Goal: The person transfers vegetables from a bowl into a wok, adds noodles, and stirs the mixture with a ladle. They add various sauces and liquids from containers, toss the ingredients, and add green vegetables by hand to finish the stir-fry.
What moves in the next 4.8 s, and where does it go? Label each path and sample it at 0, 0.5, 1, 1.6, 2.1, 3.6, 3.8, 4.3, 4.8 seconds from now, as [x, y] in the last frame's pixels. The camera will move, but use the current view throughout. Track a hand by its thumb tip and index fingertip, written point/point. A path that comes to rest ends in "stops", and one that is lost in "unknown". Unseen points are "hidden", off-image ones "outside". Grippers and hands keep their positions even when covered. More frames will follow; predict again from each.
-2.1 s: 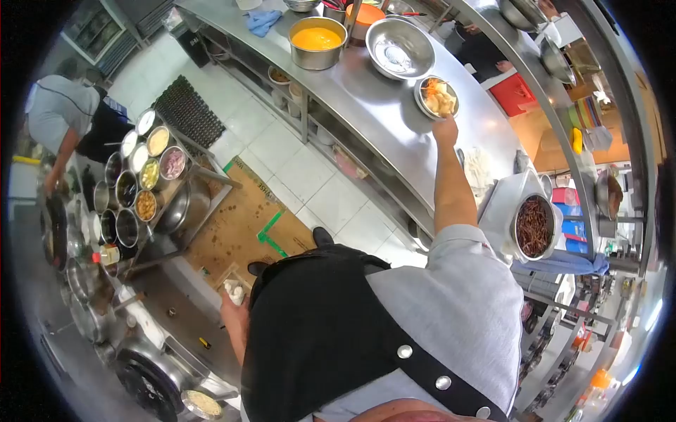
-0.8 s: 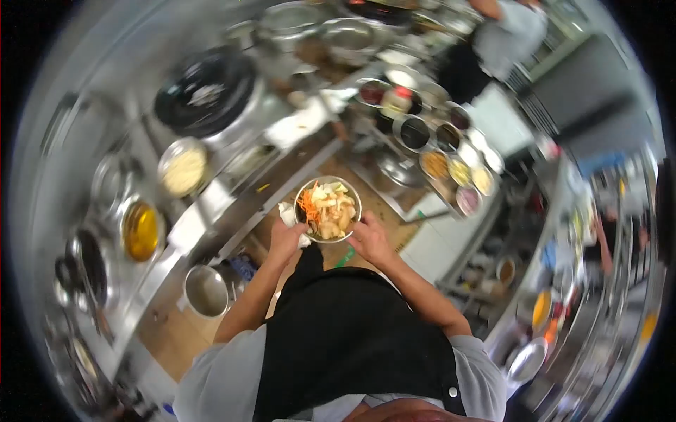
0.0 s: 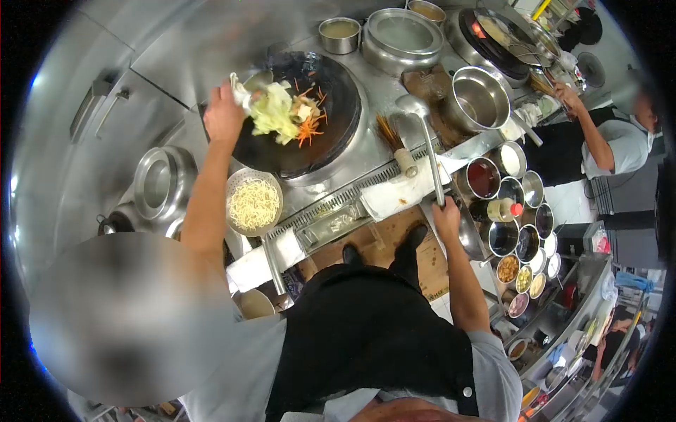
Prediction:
small steel bowl: [257, 93] [249, 115] [296, 321] outside outside stops
small white cloth: [240, 94] [253, 241] [284, 352] [347, 402] [378, 421] [280, 200] [281, 175] [373, 270] [395, 295]
long steel ladle with wooden handle: [428, 146] [346, 111] [371, 142] [346, 145] [363, 150] [341, 146] [348, 154] [542, 265] [543, 258]
left hand: [237, 101]/[229, 82] [235, 125]/[222, 113] [295, 349]/[283, 347] outside [370, 419]/[370, 419] [281, 193]/[284, 190] [279, 166]/[285, 165] [380, 268]/[380, 267] [404, 296]/[400, 289]
right hand: [435, 205]/[442, 202] [395, 148]/[390, 125] [407, 192]/[403, 171] [381, 209]/[377, 186] [398, 205]/[390, 184] [370, 212]/[370, 186] [374, 216]/[376, 191] [524, 306]/[530, 294] [537, 284]/[536, 278]

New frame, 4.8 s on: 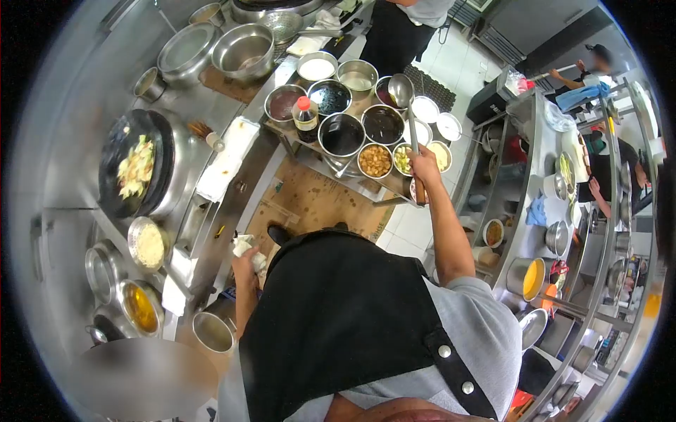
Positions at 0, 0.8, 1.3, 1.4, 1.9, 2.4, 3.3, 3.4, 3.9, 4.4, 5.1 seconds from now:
small white cloth: [248, 251] [199, 237] [139, 213] [139, 216] [145, 233] [152, 230] [366, 365] [352, 365] [278, 352] [269, 325] [292, 371]
long steel ladle with wooden handle: [411, 124] [185, 120] [148, 180] [142, 187] [146, 163] [130, 187] [217, 338] [216, 340] [169, 329] [114, 177] [204, 335]
black wok: [134, 165] [134, 165] [135, 165] [131, 172] [140, 181] [127, 170] [133, 169] stops
chopped cabbage and carrot mix: [136, 167] [136, 167] [132, 170] [130, 172] [141, 180] [133, 177] [138, 169] stops
left hand: [256, 248]/[253, 244] [203, 231]/[204, 231] [134, 207]/[138, 205] [133, 207]/[135, 207] [140, 225]/[142, 223] [147, 227]/[152, 221] [363, 359]/[371, 359] [351, 360]/[357, 362] [280, 345]/[284, 349] [272, 320]/[273, 323] [288, 369]/[295, 368]
right hand: [409, 152]/[408, 149] [213, 147]/[211, 140] [175, 192]/[170, 173] [169, 190]/[161, 173] [186, 174]/[170, 158] [162, 203]/[153, 188] [222, 335]/[224, 333] [220, 336]/[221, 334] [173, 314]/[178, 322] [129, 180]/[121, 170] [214, 331]/[205, 327]

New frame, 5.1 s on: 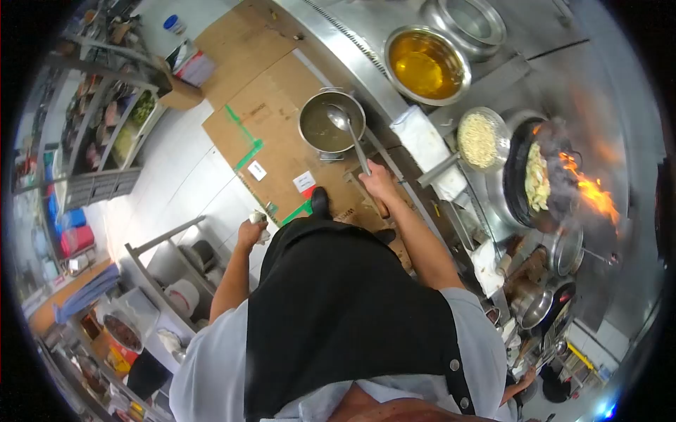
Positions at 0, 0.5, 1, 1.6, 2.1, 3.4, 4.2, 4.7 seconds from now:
small white cloth: [259, 224] [277, 202] [432, 179] [488, 201] [532, 203] [457, 182] [505, 213] [511, 198]
long steel ladle with wooden handle: [357, 148] [368, 163] [540, 233] [552, 232] [555, 220] [546, 220] [558, 233] [553, 230]
perforated steel strainer with handle: [483, 139] [483, 139] [482, 143] [506, 133] [554, 161] [475, 131] [483, 136] [483, 136]
chopped cabbage and carrot mix: [538, 177] [538, 177] [538, 177] [538, 177] [538, 177] [538, 177] [537, 159] [541, 161]
pale yellow noodles: [477, 140] [477, 140] [478, 142] [500, 134] [549, 175] [538, 181] [551, 174] [548, 176]
left hand: [265, 224]/[261, 226] [280, 190]/[288, 194] [447, 166]/[448, 178] [491, 210]/[488, 199] [529, 209]/[531, 196] [458, 193]/[454, 181] [509, 217]/[508, 215] [516, 202]/[514, 200]
right hand: [361, 173]/[366, 156] [380, 186]/[374, 186] [528, 275]/[525, 255] [535, 247]/[544, 241] [541, 233]/[547, 225] [528, 248]/[542, 238] [538, 268]/[551, 254] [531, 264]/[546, 253]

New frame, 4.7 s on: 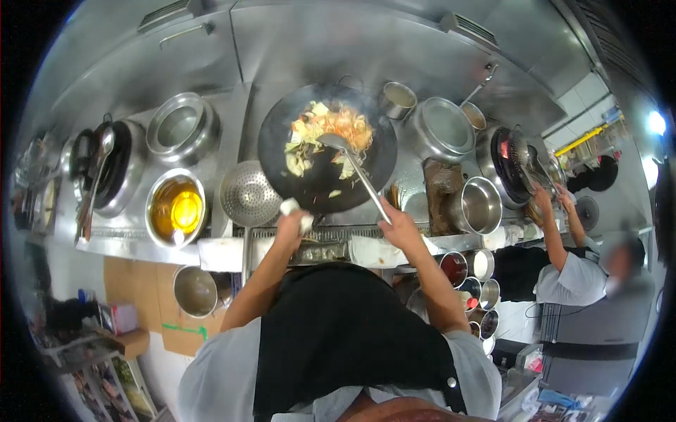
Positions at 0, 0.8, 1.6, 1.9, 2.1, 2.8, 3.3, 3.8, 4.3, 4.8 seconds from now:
small white cloth: [297, 214] [293, 268] [295, 342] [295, 342] [292, 339] [277, 303] [252, 310] [281, 323] [303, 337] [283, 345]
long steel ladle with wooden handle: [361, 176] [451, 257] [473, 339] [472, 337] [477, 339] [452, 244] [383, 189] [476, 340] [450, 364] [450, 362]
left hand: [304, 211]/[304, 209] [301, 272]/[302, 269] [297, 349]/[290, 344] [298, 351]/[292, 347] [294, 348]/[287, 345] [283, 313]/[276, 309] [260, 319]/[251, 316] [282, 333]/[280, 331] [308, 348]/[301, 342] [288, 353]/[286, 347]
right hand: [382, 225]/[385, 196] [427, 304]/[437, 288] [458, 359]/[468, 347] [458, 358]/[467, 346] [461, 361]/[467, 350] [441, 297]/[447, 275] [385, 241]/[393, 217] [443, 377]/[459, 362] [434, 387]/[445, 375] [434, 386]/[442, 373]

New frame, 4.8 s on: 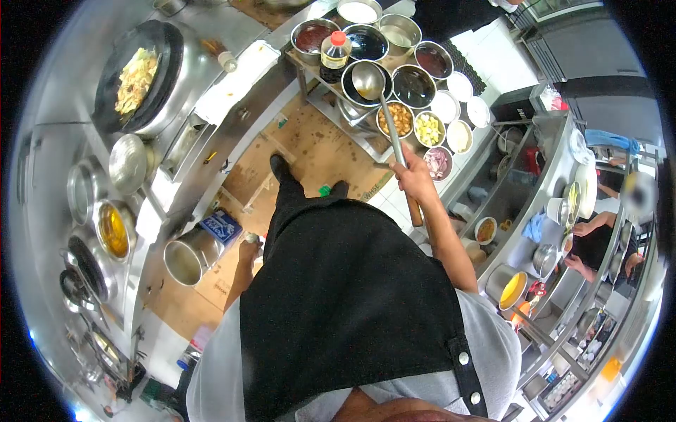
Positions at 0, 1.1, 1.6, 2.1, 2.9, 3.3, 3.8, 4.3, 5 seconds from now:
small white cloth: [251, 239] [243, 226] [185, 188] [124, 127] [133, 159] [122, 130] [184, 170] [247, 166] [234, 168]
long steel ladle with wooden handle: [389, 122] [392, 88] [151, 50] [139, 104] [125, 84] [141, 84] [382, 64] [426, 130] [426, 109]
pale yellow noodles: [136, 81] [136, 81] [136, 81] [134, 82] [128, 68] [139, 83] stops
left hand: [262, 243]/[258, 240] [250, 233]/[243, 229] [191, 195]/[184, 189] [118, 122]/[126, 120] [133, 151]/[134, 150] [115, 123]/[122, 122] [188, 165]/[193, 165] [254, 168]/[254, 163] [243, 169]/[245, 165]
right hand: [394, 166]/[397, 144] [392, 147]/[401, 122] [171, 87]/[175, 61] [165, 118]/[154, 98] [150, 98]/[141, 78] [170, 113]/[162, 91] [339, 125]/[367, 104] [410, 166]/[419, 151] [409, 154]/[410, 142]

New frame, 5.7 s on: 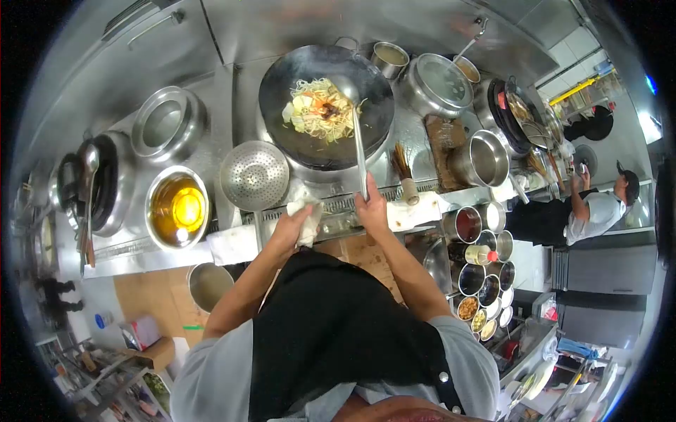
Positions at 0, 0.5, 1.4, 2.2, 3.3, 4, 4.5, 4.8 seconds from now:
small white cloth: [306, 214] [372, 157] [381, 238] [359, 232] [413, 263] [413, 257] [377, 219] [377, 165]
long steel ladle with wooden handle: [358, 142] [370, 162] [390, 232] [363, 227] [419, 257] [421, 247] [384, 212] [377, 168]
dark sauce bottle with red cap: [476, 254] [476, 254] [485, 238] [416, 254] [457, 282] [484, 254] stops
left hand: [308, 205]/[315, 209] [385, 154]/[380, 155] [389, 247]/[387, 242] [365, 242]/[366, 231] [419, 272]/[418, 264] [419, 264]/[414, 260] [384, 224]/[382, 229] [386, 168]/[388, 170]
right hand: [357, 192]/[368, 171] [402, 226]/[398, 211] [474, 243]/[495, 230] [406, 245]/[421, 231] [450, 273]/[457, 258] [475, 253]/[493, 249] [483, 254]/[505, 262] [390, 215]/[368, 212]

